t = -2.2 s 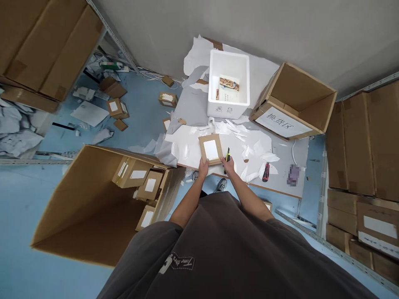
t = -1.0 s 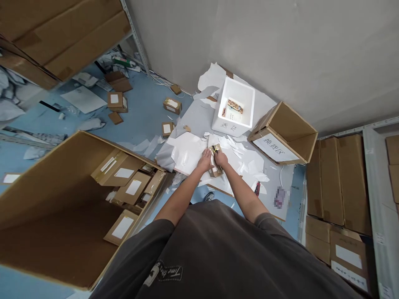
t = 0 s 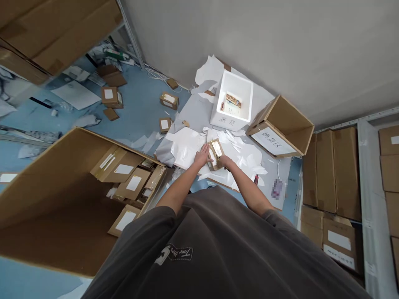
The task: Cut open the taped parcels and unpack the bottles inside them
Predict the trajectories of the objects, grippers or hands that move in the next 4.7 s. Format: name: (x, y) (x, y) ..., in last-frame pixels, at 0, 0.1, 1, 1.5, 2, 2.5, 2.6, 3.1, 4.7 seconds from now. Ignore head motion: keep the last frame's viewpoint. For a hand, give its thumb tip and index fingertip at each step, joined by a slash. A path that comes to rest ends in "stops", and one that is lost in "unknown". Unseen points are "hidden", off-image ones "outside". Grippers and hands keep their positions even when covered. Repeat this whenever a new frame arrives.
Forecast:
small taped cardboard parcel: (214, 154) (216, 155) (218, 147) (213, 150) (212, 154) stops
yellow and black utility knife: (221, 156) (222, 157) (236, 167) (231, 167) (234, 175) (233, 165) (233, 164) (233, 162) (232, 160)
left hand: (213, 160)/(211, 145) (213, 160)/(211, 145) (218, 159)/(220, 148) (217, 162)/(221, 155) (221, 162)/(221, 154) (217, 155)/(219, 150) (217, 155)/(218, 151) stops
right hand: (218, 167)/(219, 164) (220, 169)/(221, 166) (233, 161)/(233, 163) (228, 162)/(228, 166) (228, 167)/(230, 172) (229, 164)/(228, 163) (228, 163)/(228, 161) stops

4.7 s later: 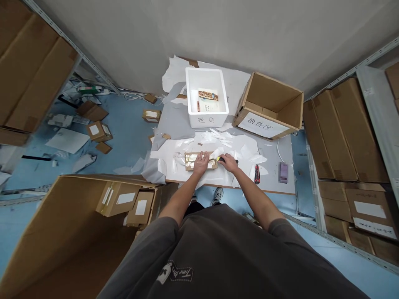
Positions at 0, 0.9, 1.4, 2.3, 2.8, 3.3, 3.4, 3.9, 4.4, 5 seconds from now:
yellow and black utility knife: (225, 159) hidden hidden (224, 163) (225, 167) (221, 162) (221, 163) (225, 168) (224, 176) (225, 166)
left hand: (209, 160)/(210, 156) (195, 162)/(196, 154) (198, 168)/(198, 162) (210, 170)/(209, 159) (208, 170)/(206, 154) (208, 170)/(208, 158) (208, 170)/(208, 159) (207, 171)/(208, 157) (207, 171)/(207, 155) (205, 160)/(208, 154)

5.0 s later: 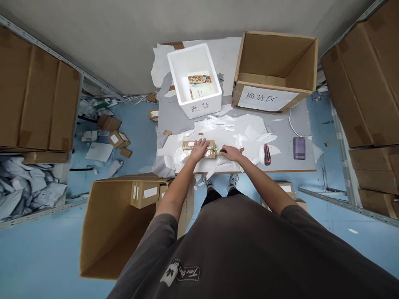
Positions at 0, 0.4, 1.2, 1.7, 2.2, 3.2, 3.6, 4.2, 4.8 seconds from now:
small taped cardboard parcel: (199, 149) (199, 150) (200, 152) (201, 152) (202, 150) (203, 153) (204, 152) (207, 150) (188, 156)
yellow and black utility knife: (228, 152) (228, 149) (241, 151) stops
small pink product box: hidden hidden hidden hidden hidden (202, 155) (204, 152) (205, 148) (202, 152)
left hand: (206, 149)/(209, 142) (209, 148)/(210, 145) (209, 147)/(209, 144) (208, 144)/(208, 141) (191, 150)/(195, 148) (208, 169)/(204, 169) (209, 166)/(206, 164) (209, 167)/(208, 165) (188, 170)/(188, 161)
right hand: (219, 153)/(222, 152) (220, 151)/(222, 149) (243, 142)/(242, 148) (214, 150)/(219, 147) (209, 138)/(212, 136) (213, 148)/(212, 143) unknown

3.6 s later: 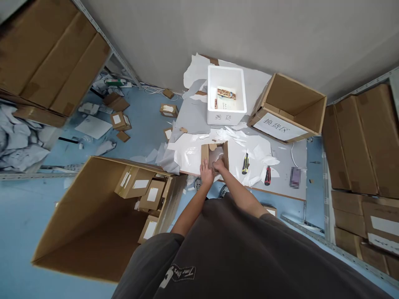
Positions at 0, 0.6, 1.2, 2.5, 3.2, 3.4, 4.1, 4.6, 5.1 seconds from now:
small taped cardboard parcel: (214, 158) (217, 157) (200, 157) (203, 155) stops
small pink product box: (216, 158) (217, 154) (221, 156) (226, 167) (228, 167) (227, 167) (237, 150) (242, 141) (237, 143)
white translucent wrapping sheet: hidden (218, 153) (222, 150) (227, 159) (228, 163) stops
left hand: (216, 172)/(214, 169) (216, 173)/(215, 171) (198, 170)/(199, 162) (220, 174)/(219, 174) (226, 170)/(225, 167) (227, 169)/(226, 166) (233, 153)/(231, 148) (251, 158)/(246, 140) (237, 154)/(233, 141)

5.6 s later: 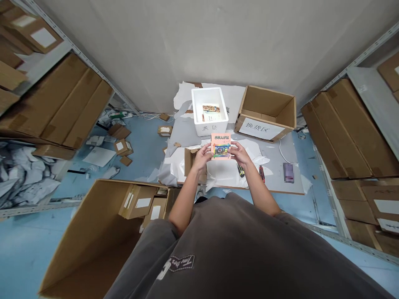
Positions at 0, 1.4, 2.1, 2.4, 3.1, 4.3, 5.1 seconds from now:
small taped cardboard parcel: (193, 163) (193, 163) (193, 163) (193, 163) (193, 163) (195, 160) (315, 204)
small pink product box: (221, 145) (210, 114) stops
white translucent wrapping sheet: (222, 172) (222, 172) (222, 172) (220, 166) (222, 162) (200, 154) (316, 191)
left hand: (214, 154)/(212, 144) (201, 110)/(199, 106) (227, 170)/(223, 164) (220, 174)/(213, 167) (221, 172)/(222, 168) (194, 176)/(196, 176) (292, 208)/(293, 208)
right hand: (227, 150)/(229, 144) (218, 111)/(221, 108) (230, 167)/(232, 163) (230, 175)/(233, 168) (220, 166)/(223, 163) (203, 178)/(201, 164) (304, 220)/(317, 211)

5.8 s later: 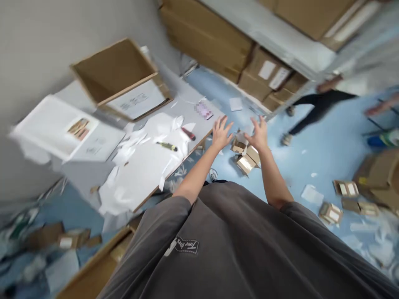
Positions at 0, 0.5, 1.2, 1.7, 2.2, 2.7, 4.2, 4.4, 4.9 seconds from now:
long cardboard parcel with white labels: (133, 254) (133, 254) (133, 254) (133, 254) (133, 254) (132, 254) (51, 287) (91, 214) (129, 173)
left hand: (231, 136)/(233, 125) (165, 160)/(156, 151) (113, 298)/outside (125, 295)/outside (140, 259)/(130, 269) (146, 245)/(134, 258) (94, 284)/outside (116, 226)/(82, 225) (142, 189)/(125, 180)
right hand: (242, 133)/(249, 118) (175, 140)/(166, 125) (93, 276)/(66, 281) (106, 286)/outside (134, 250)/(116, 264) (140, 241)/(126, 248) (98, 255)/(51, 267) (124, 205)/(94, 199) (152, 168)/(135, 163)

